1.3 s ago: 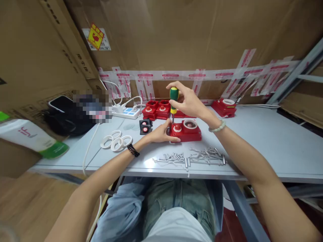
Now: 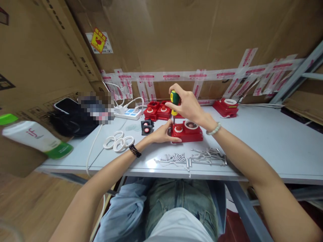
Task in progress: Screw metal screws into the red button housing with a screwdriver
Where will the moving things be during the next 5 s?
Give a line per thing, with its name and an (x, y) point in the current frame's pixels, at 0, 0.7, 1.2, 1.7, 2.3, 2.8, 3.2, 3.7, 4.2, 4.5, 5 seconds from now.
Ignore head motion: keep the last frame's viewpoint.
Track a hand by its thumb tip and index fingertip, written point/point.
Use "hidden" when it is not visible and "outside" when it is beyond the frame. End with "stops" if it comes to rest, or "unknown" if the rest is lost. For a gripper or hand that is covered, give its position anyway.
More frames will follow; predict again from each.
green and yellow screwdriver: (175, 108) (175, 107) (175, 108) (183, 103) (183, 130) (189, 122) (194, 113) (192, 114) (182, 116) (178, 114) (174, 114)
short metal screw: hidden hidden hidden hidden hidden (175, 147) (176, 133) stops
left hand: (181, 141)/(176, 128) (181, 141)/(177, 128) (180, 142)/(175, 129) (181, 141)/(177, 127) (180, 141)/(177, 127) (181, 141)/(178, 127) (182, 141)/(177, 128) (182, 142)/(177, 128) (182, 141)/(179, 126) (181, 141)/(179, 124) (182, 141)/(180, 122)
right hand: (169, 104)/(168, 94) (172, 104)/(168, 90) (170, 101)/(172, 93) (176, 96)/(181, 89) (176, 123)/(182, 117) (184, 113)/(191, 108) (191, 102)/(199, 99) (188, 103)/(196, 101) (176, 106)/(179, 97) (177, 107)/(171, 98) (171, 108)/(164, 98)

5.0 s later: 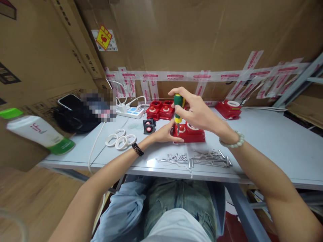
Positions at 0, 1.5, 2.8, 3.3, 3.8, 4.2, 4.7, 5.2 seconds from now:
green and yellow screwdriver: (178, 114) (181, 114) (181, 115) (183, 115) (182, 117) (182, 116) (179, 115) (220, 143)
left hand: (184, 141)/(182, 122) (183, 141)/(181, 125) (183, 141)/(181, 125) (183, 142)/(181, 123) (183, 142)/(182, 124) (184, 141)/(181, 126) (184, 142)/(182, 126) (180, 142)/(176, 128)
right hand: (175, 108)/(168, 98) (175, 108)/(174, 97) (176, 111)/(174, 102) (177, 107)/(178, 101) (174, 110)/(180, 104) (176, 114)/(178, 107) (171, 106)/(180, 103) (211, 145)/(212, 147)

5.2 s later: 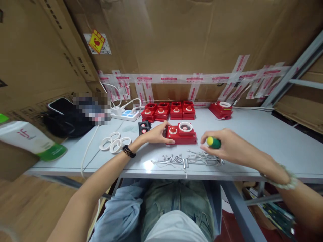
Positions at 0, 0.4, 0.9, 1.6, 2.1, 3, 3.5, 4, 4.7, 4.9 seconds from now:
green and yellow screwdriver: (212, 143) (204, 151) (207, 144) (210, 136) (232, 134) (225, 132) (228, 129) (222, 130) (228, 130) (229, 130)
red button housing with white ring: (182, 134) (180, 134) (180, 134) (176, 133) (176, 133) (176, 133) (177, 133) (174, 132) (186, 132) (189, 131)
small bunch of long metal screws: hidden hidden hidden (204, 140) (211, 138) stops
left hand: (175, 143)/(171, 129) (173, 143)/(169, 129) (172, 143)/(169, 129) (169, 142)/(166, 129) (169, 142)/(166, 129) (170, 142)/(166, 129) (176, 142)/(175, 120) (174, 142)/(173, 123) (187, 142)/(182, 123) (190, 142)/(184, 123)
right hand: (204, 144)/(205, 146) (201, 156)/(202, 159) unknown

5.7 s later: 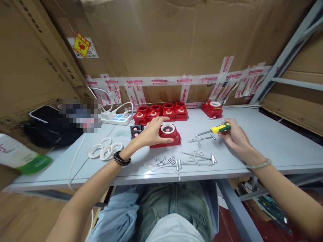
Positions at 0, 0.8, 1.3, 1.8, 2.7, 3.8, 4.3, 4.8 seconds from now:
green and yellow screwdriver: (217, 130) (206, 123) (198, 122) (197, 126) (206, 123) (202, 128) (204, 132) (202, 135)
left hand: (174, 140)/(171, 124) (185, 133)/(183, 134) (174, 131)/(172, 132) (174, 134)/(171, 135) (171, 145)/(171, 123) (165, 142)/(162, 122) (172, 146)/(171, 126) (177, 145)/(183, 132)
right hand: (223, 120)/(225, 122) (214, 110)/(216, 114) (204, 112)/(206, 115) (198, 119)/(201, 120) (207, 118)/(210, 119) (202, 121)/(207, 123) (202, 126)/(212, 124) (210, 130)/(214, 127)

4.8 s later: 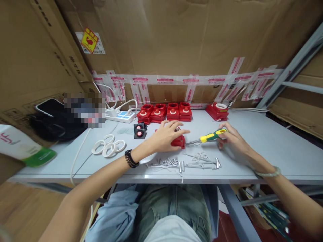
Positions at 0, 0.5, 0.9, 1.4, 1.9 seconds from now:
left hand: (180, 147)/(187, 134) (183, 147)/(183, 146) stops
right hand: (215, 133)/(220, 130) (215, 134)/(218, 139) (212, 133)/(220, 140) (211, 132)/(219, 138) (211, 134)/(216, 135)

